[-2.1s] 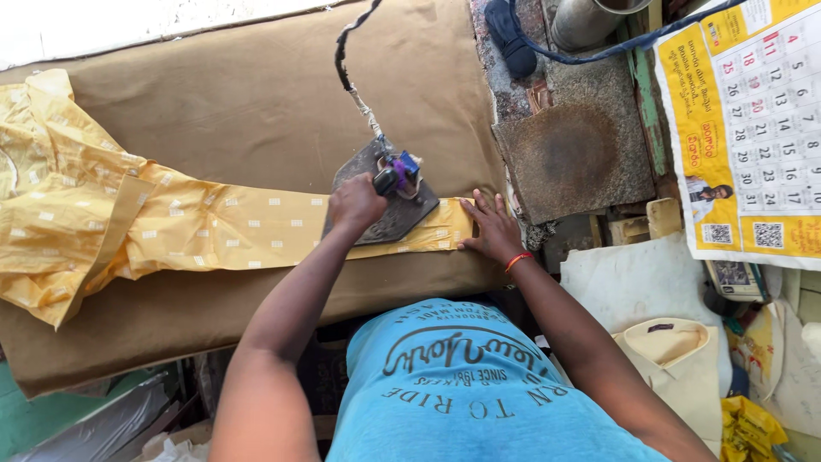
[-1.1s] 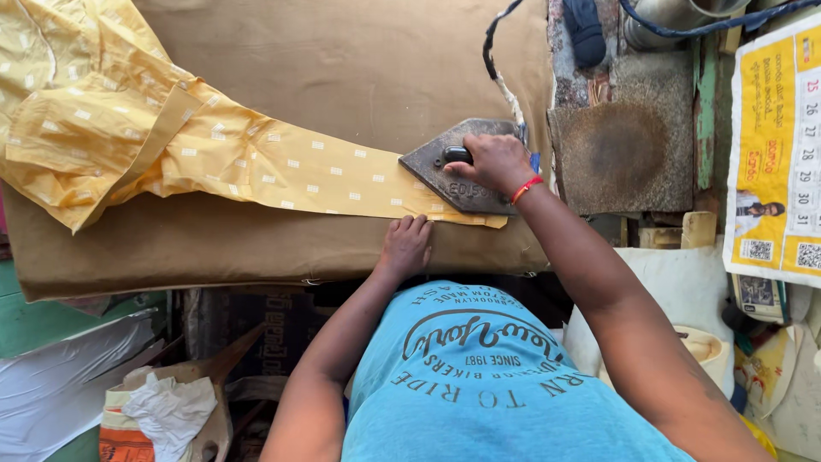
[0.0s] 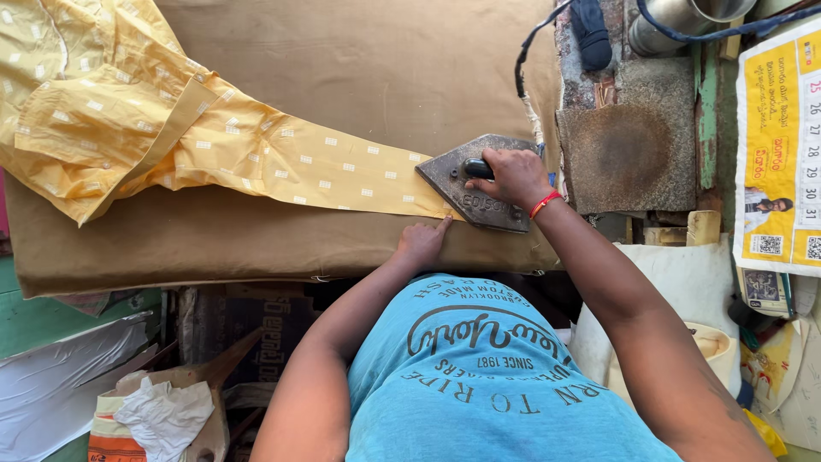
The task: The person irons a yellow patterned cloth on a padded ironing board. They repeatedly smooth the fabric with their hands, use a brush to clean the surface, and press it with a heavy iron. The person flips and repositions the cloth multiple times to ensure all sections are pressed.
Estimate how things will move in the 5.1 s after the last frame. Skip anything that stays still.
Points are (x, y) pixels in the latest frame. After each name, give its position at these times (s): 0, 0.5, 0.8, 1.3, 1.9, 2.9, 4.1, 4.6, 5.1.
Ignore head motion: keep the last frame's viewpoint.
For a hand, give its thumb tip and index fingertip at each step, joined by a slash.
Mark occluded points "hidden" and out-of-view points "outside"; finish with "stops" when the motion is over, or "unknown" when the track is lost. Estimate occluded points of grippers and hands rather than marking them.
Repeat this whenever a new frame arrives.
yellow patterned shirt: (180, 128) (195, 126) (195, 126) (195, 126) (195, 126) (195, 126) (48, 22) outside outside
heavy metal iron: (481, 182) (468, 194) (461, 197) (462, 203) (496, 196) (637, 142) (514, 112) stops
left hand: (434, 251)/(448, 214) (424, 261)/(433, 247) (419, 263)/(423, 260) (414, 256)/(412, 267) (427, 244)/(422, 260) (239, 255)/(232, 252) outside outside unknown
right hand: (466, 186)/(491, 167) (453, 196)/(477, 177) (446, 201)/(468, 179) (450, 215)/(469, 191) (481, 199)/(463, 174) (643, 117)/(650, 99) (543, 4)/outside outside (315, 170)/(291, 111)

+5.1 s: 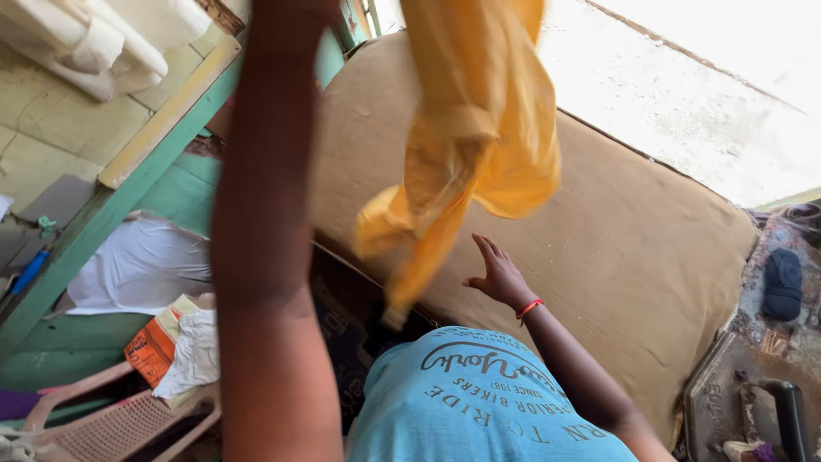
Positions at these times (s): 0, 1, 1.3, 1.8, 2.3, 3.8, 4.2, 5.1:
yellow patterned shirt: (345, 122) (258, 173) (366, 192) (376, 176) (335, 163) (340, 170) (359, 174) outside
right hand: (464, 283)/(476, 234) (534, 319)/(530, 315) (632, 374)/(625, 370) (539, 277)/(546, 267) (496, 221)/(494, 221) (641, 325)/(639, 313) (685, 349)/(681, 343) (609, 98)/(605, 94)

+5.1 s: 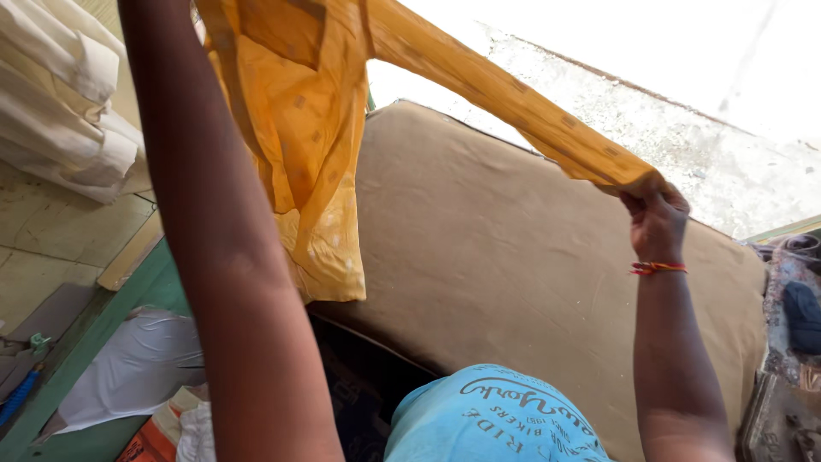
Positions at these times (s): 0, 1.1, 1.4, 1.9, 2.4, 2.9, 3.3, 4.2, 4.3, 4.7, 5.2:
yellow patterned shirt: (314, 109) (373, 276) (375, 279) (370, 278) (364, 276) (367, 275) (381, 257) (376, 261) (375, 261) (380, 258) (385, 259)
left hand: (262, 129)/(261, 127) (460, 336)/(474, 307) (452, 352)/(469, 290) (478, 375)/(488, 308) (527, 405)/(539, 359) (478, 317)/(468, 284) (509, 362)/(517, 307) (516, 371)/(522, 304) (515, 370)/(522, 303) (513, 373)/(523, 304) (532, 351)/(528, 305)
right hand: (654, 180)/(648, 176) (663, 434)/(645, 418) (667, 438)/(649, 420) (563, 413)/(599, 357) (547, 374)/(547, 356) (546, 386)/(583, 350) (679, 383)/(672, 394) (641, 377)/(646, 390) (654, 381)/(656, 393) (664, 388)/(667, 404) (532, 364)/(550, 340)

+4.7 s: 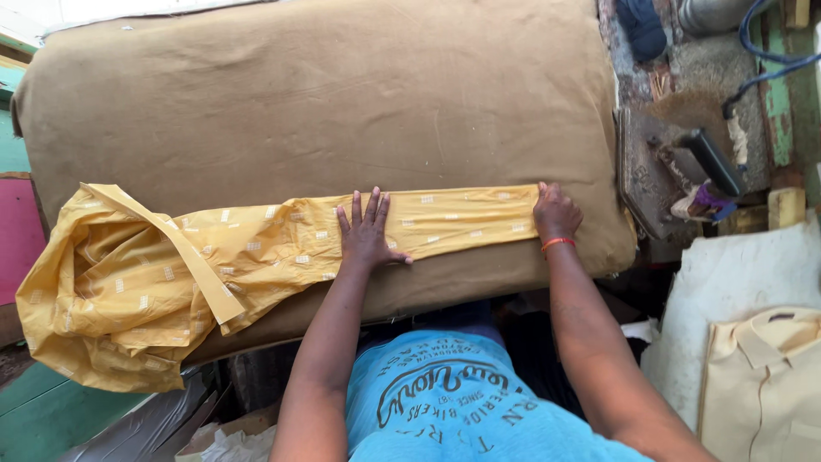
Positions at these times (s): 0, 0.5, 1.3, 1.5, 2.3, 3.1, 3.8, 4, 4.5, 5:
yellow patterned shirt: (205, 263) (210, 262) (223, 235) (235, 204) (243, 247) (252, 234) (251, 259) (259, 249) (264, 244) (256, 251)
dark blue cloth brush pad: (640, 26) (640, 26) (640, 26) (640, 26) (423, 174) (369, 261) (338, 270) (402, 233) (534, 211) (520, 168)
left hand: (411, 270)/(385, 197) (417, 236)/(389, 196) (439, 216)/(413, 182) (483, 207)/(458, 167) (470, 220)/(443, 187) (476, 223)/(448, 190) (412, 207)/(395, 190) (384, 208)/(366, 184) (395, 205)/(376, 180) (419, 200)/(398, 178)
right hand: (541, 186)/(549, 197) (422, 252)/(425, 219) (464, 220)/(477, 180) (493, 200)/(504, 159) (459, 150)/(439, 149) (382, 239)/(372, 250) (349, 243)/(333, 259) (419, 227)/(405, 240) (539, 196)/(516, 204) (532, 191)/(506, 174)

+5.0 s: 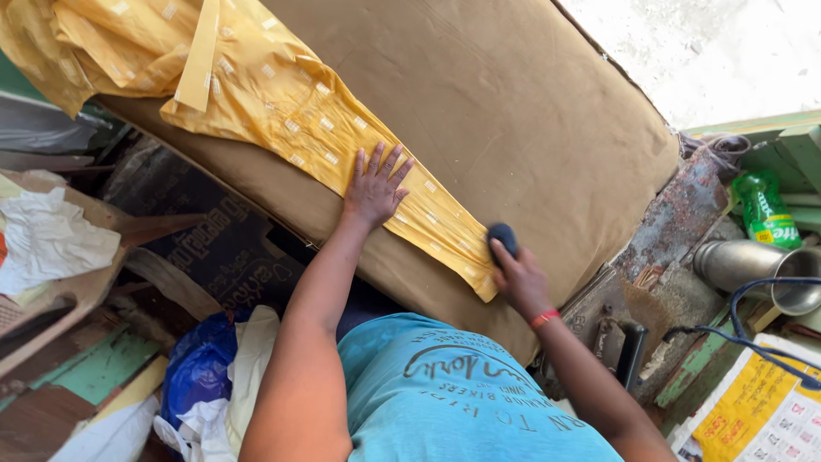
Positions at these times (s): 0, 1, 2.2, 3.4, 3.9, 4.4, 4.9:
yellow patterned shirt: (231, 77) (239, 74) (201, 46) (161, 17) outside outside outside
heavy metal iron: (613, 357) (613, 357) (550, 299) (377, 186) (367, 177) (338, 163) (288, 130)
dark blue cloth brush pad: (503, 246) (548, 233) (632, 212) stops
left hand: (410, 191)/(412, 157) (421, 217)/(413, 187) (302, 132)/(309, 142) (150, 64)/(156, 55) (273, 99)/(293, 80) (226, 48)/(224, 43) (188, 96)/(200, 114)
right hand: (495, 272)/(492, 240) (570, 257)/(570, 239) (554, 286)/(551, 300) (354, 168)/(381, 175) (341, 158)/(368, 168) (307, 144)/(337, 148) (245, 114)/(283, 116)

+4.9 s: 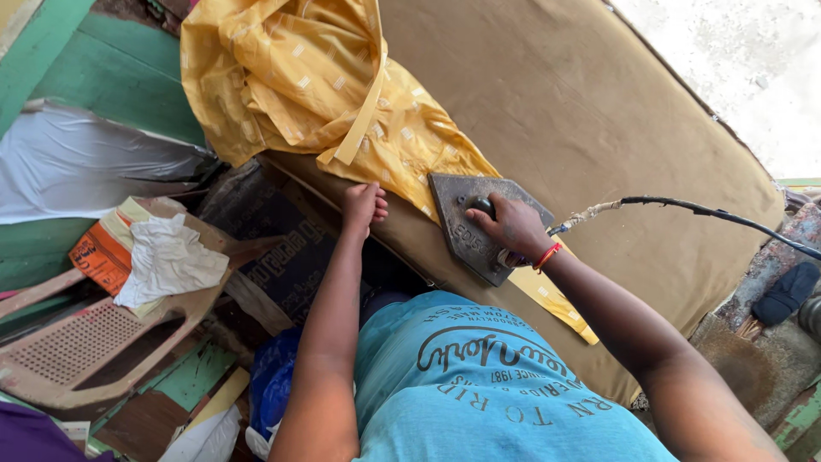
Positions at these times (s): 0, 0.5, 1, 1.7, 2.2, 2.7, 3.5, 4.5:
yellow patterned shirt: (346, 103) (335, 106) (344, 104) (360, 119) (384, 119) (384, 119) (355, 92) (344, 103)
heavy metal iron: (485, 221) (465, 212) (461, 208) (464, 209) (483, 230) (584, 270) (537, 228) (518, 183)
left hand: (380, 181)/(384, 196) (383, 183)/(383, 195) (385, 183)/(383, 190) (376, 187)/(381, 191) (398, 367)/(390, 366) (419, 250)/(419, 236) (458, 128)/(458, 118) (384, 134)/(380, 134)
right hand: (469, 215)/(491, 212) (453, 209)/(475, 202) (450, 206)/(473, 199) (449, 207)/(471, 195) (467, 206)/(455, 177) (584, 258)/(582, 233) (534, 225)/(540, 212) (504, 209)/(514, 181)

